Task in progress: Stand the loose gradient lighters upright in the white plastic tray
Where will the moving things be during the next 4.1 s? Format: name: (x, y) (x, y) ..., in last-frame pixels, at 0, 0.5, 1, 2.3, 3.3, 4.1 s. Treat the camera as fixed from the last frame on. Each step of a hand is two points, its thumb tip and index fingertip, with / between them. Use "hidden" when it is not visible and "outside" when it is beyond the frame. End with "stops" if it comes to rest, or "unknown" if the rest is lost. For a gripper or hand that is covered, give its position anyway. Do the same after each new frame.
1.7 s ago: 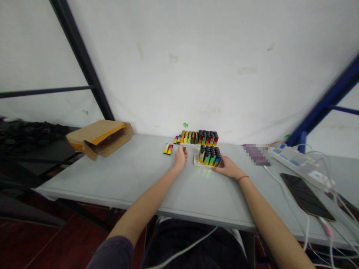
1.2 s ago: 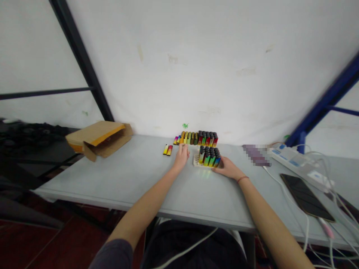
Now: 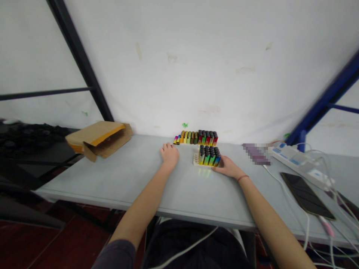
red-yellow gradient lighter: (178, 151) (185, 152) (187, 152) (182, 145) (185, 148) (194, 150)
left hand: (176, 149)/(176, 149) (186, 153)/(184, 153) (192, 151)/(189, 156) (185, 144)/(185, 144) (189, 147)/(188, 146) (194, 151)/(196, 148)

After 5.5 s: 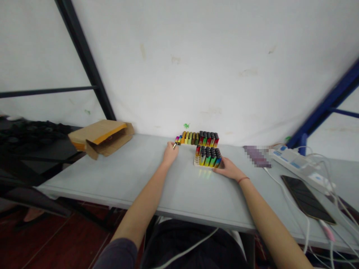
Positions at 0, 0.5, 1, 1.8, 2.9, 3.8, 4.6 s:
white-yellow gradient lighter: (174, 146) (181, 149) (179, 148) (184, 148) (196, 152) stops
magenta-yellow gradient lighter: (177, 139) (177, 139) (177, 139) (177, 139) (177, 139) (176, 139) (180, 149)
left hand: (175, 146)/(175, 144) (179, 139)/(183, 150) (176, 141)/(181, 150) (183, 140)/(185, 147) (196, 152)/(198, 148) (176, 143)/(178, 141) (180, 145)/(181, 146)

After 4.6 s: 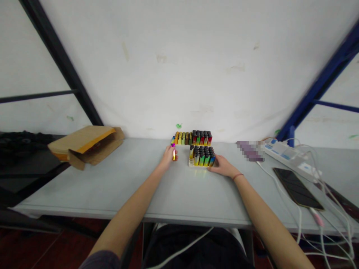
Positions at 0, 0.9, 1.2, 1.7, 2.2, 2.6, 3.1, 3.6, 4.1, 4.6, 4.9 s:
magenta-yellow gradient lighter: (174, 151) (175, 153) (173, 153) (173, 153) (174, 151) (189, 147) (191, 154) stops
left hand: (175, 146)/(175, 147) (173, 144)/(176, 155) (171, 147)/(173, 155) (169, 145)/(173, 155) (171, 145)/(176, 152) (190, 142)/(190, 142) (192, 153)/(192, 148) (192, 153)/(193, 148) (174, 142)/(178, 138) (170, 144)/(170, 142) (172, 147)/(174, 144)

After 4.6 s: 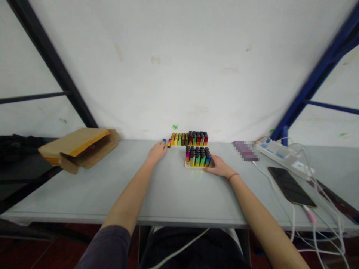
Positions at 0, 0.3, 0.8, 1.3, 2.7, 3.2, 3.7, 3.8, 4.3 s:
white plastic tray of lighters: (198, 159) (198, 159) (198, 159) (198, 159) (206, 158) stops
gray-yellow gradient lighter: (192, 160) (192, 160) (192, 160) (192, 160) (201, 158) stops
magenta-yellow gradient lighter: (187, 155) (187, 155) (187, 155) (187, 155) (196, 154) stops
magenta-yellow gradient lighter: (169, 142) (169, 143) (168, 151) hidden (180, 154) (179, 154) (178, 154) (177, 154) (194, 153)
blue-yellow gradient lighter: (164, 141) (163, 141) (165, 145) (166, 148) (164, 152) stops
left hand: (166, 146)/(166, 144) (168, 149)/(170, 145) (169, 154)/(168, 155) (174, 154)/(176, 154) (177, 145)/(181, 154) unknown
right hand: (204, 169)/(203, 159) (204, 169)/(203, 159) (204, 169)/(204, 160) (204, 169)/(204, 160) (211, 167)/(212, 155) (212, 167)/(213, 158) stops

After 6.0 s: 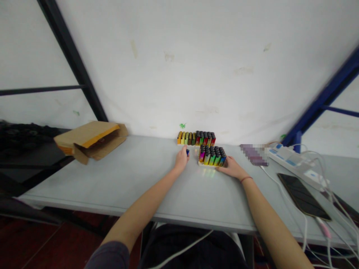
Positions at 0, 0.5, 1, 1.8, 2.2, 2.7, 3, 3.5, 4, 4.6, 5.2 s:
white plastic tray of lighters: (213, 158) (213, 158) (213, 158) (213, 158) (214, 158) (223, 157) (231, 150) (226, 144) stops
gray-yellow gradient lighter: (207, 158) (207, 158) (207, 158) (207, 158) (207, 158) (216, 157) (225, 149) (222, 145) stops
blue-yellow gradient lighter: hidden (184, 152) (187, 152) (202, 158) (204, 158) (212, 157) (221, 147) (218, 144) stops
right hand: (216, 168)/(218, 160) (216, 168)/(218, 161) (217, 168)/(218, 160) (216, 168)/(218, 160) (213, 168)/(217, 158) (223, 166)/(225, 155) (229, 158)/(236, 152) (226, 152)/(230, 148) (224, 153)/(233, 148) (205, 160)/(205, 155) (205, 161)/(205, 156)

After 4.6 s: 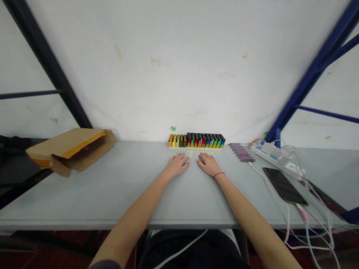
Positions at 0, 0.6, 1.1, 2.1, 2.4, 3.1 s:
white plastic tray of lighters: (215, 143) (215, 143) (215, 143) (220, 149) (222, 151) (216, 160)
gray-yellow gradient lighter: (211, 143) (211, 143) (211, 143) (215, 149) (216, 150) (210, 160)
blue-yellow gradient lighter: (208, 143) (208, 143) (208, 143) (211, 147) (212, 149) (205, 159)
left hand: (188, 163)/(188, 158) (188, 163)/(188, 158) (188, 163)/(188, 158) (188, 164)/(189, 159) (188, 163)/(188, 159) (209, 166)/(205, 145)

